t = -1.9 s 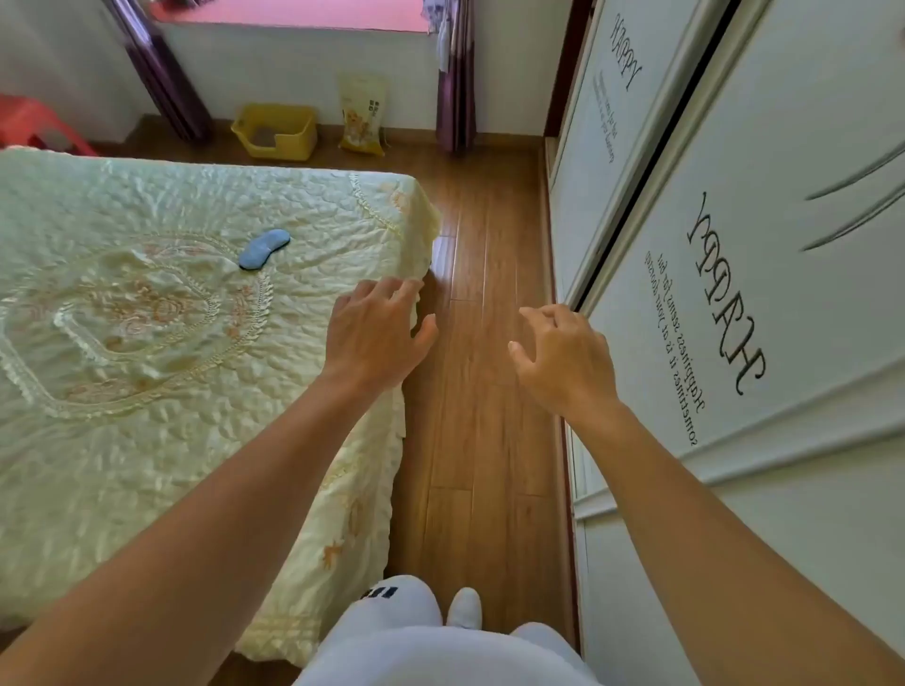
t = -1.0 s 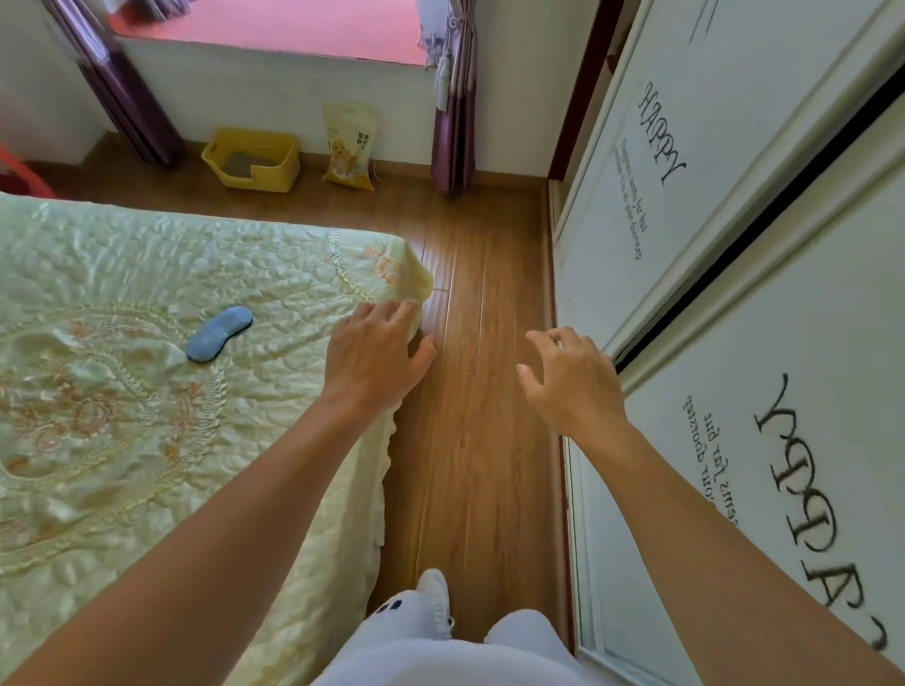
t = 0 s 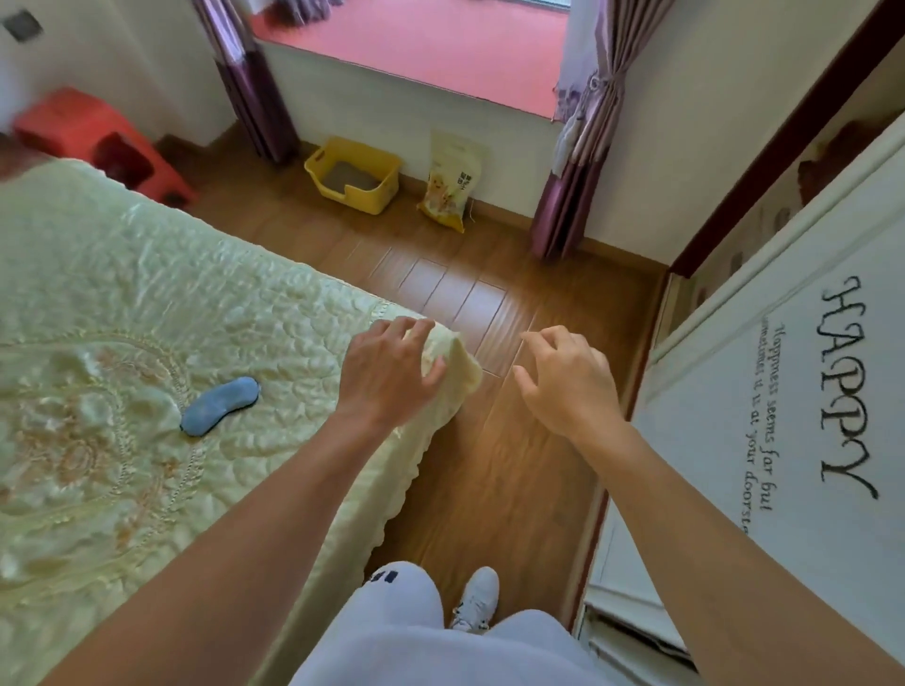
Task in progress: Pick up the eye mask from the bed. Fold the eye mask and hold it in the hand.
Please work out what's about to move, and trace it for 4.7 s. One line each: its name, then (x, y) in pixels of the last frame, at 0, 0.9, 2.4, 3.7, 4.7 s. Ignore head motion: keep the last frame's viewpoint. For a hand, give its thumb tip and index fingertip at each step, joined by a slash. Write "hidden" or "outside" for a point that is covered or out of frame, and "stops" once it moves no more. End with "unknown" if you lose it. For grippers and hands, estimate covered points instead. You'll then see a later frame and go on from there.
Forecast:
light blue eye mask with black lining: (219, 405) (219, 405) (219, 404) (113, 305) (63, 311)
left hand: (441, 357)/(428, 329) (151, 342)/(136, 338) (205, 419)/(205, 407) (112, 294)/(123, 300) (42, 294)/(56, 303)
right hand: (515, 366)/(525, 346) (215, 294)/(211, 272) (251, 393)/(234, 398) (77, 291)/(64, 289) (89, 270)/(47, 288)

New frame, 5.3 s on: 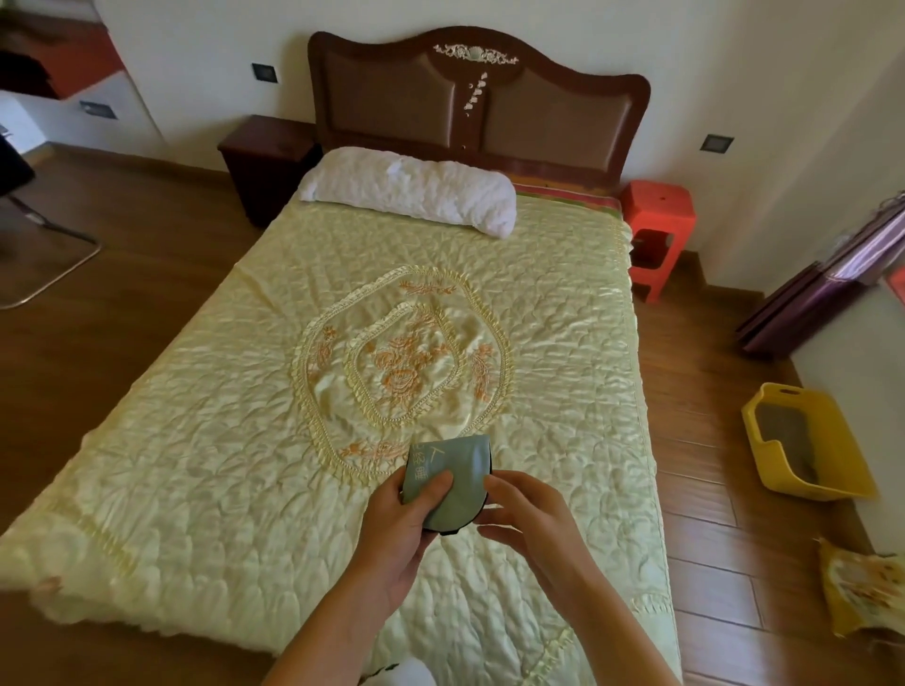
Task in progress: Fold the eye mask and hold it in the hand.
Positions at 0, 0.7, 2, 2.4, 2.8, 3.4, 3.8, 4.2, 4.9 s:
light blue eye mask with black lining: (448, 481) (241, 659) outside outside outside outside outside outside outside
left hand: (449, 480)/(450, 464) (230, 661)/(236, 633) outside outside outside outside outside outside outside
right hand: (485, 481)/(473, 482) (279, 624)/(273, 633) outside outside outside outside outside outside outside

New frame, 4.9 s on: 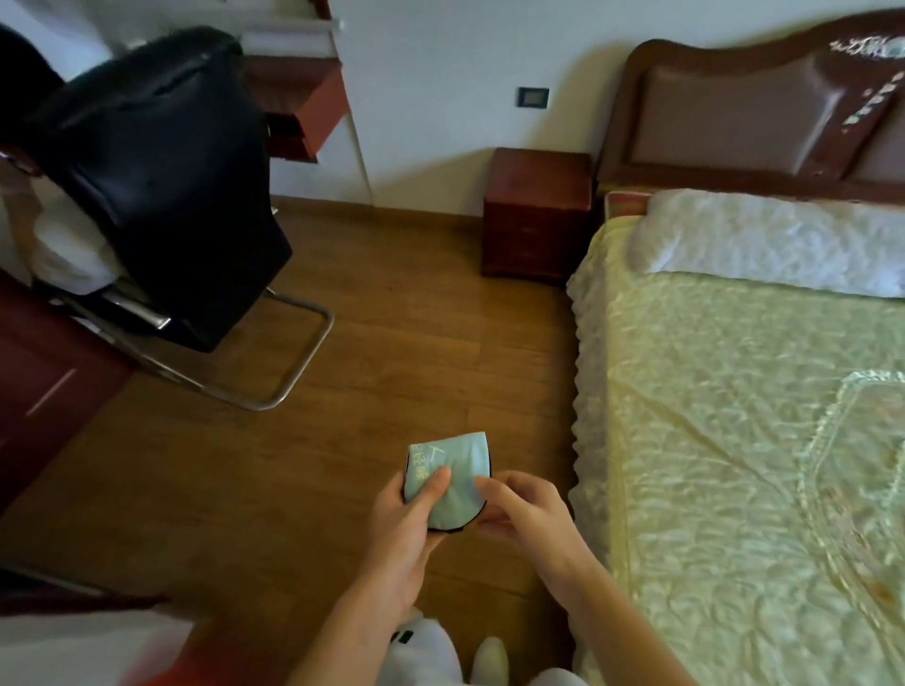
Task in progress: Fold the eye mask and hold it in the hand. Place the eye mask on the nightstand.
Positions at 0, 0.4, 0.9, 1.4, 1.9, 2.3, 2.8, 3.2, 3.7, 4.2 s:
light blue eye mask with black lining: (448, 481) (480, 339) (493, 199) (529, 135) (558, 88) (543, 69) (536, 64) (543, 73) (541, 142) (541, 172)
left hand: (450, 475)/(446, 460) (483, 332)/(481, 332) (494, 190)/(491, 198) (531, 127)/(525, 133) (560, 77)/(553, 87) (545, 56)/(538, 73) (537, 57)/(535, 61) (543, 72)/(542, 73) (541, 142)/(541, 140) (539, 171)/(533, 174)
right hand: (475, 481)/(468, 486) (503, 341)/(497, 353) (506, 196)/(501, 211) (545, 131)/(541, 144) (567, 83)/(563, 94) (552, 66)/(550, 77) (547, 60)/(546, 73) (557, 74)/(557, 84) (559, 147)/(561, 151) (558, 192)/(560, 186)

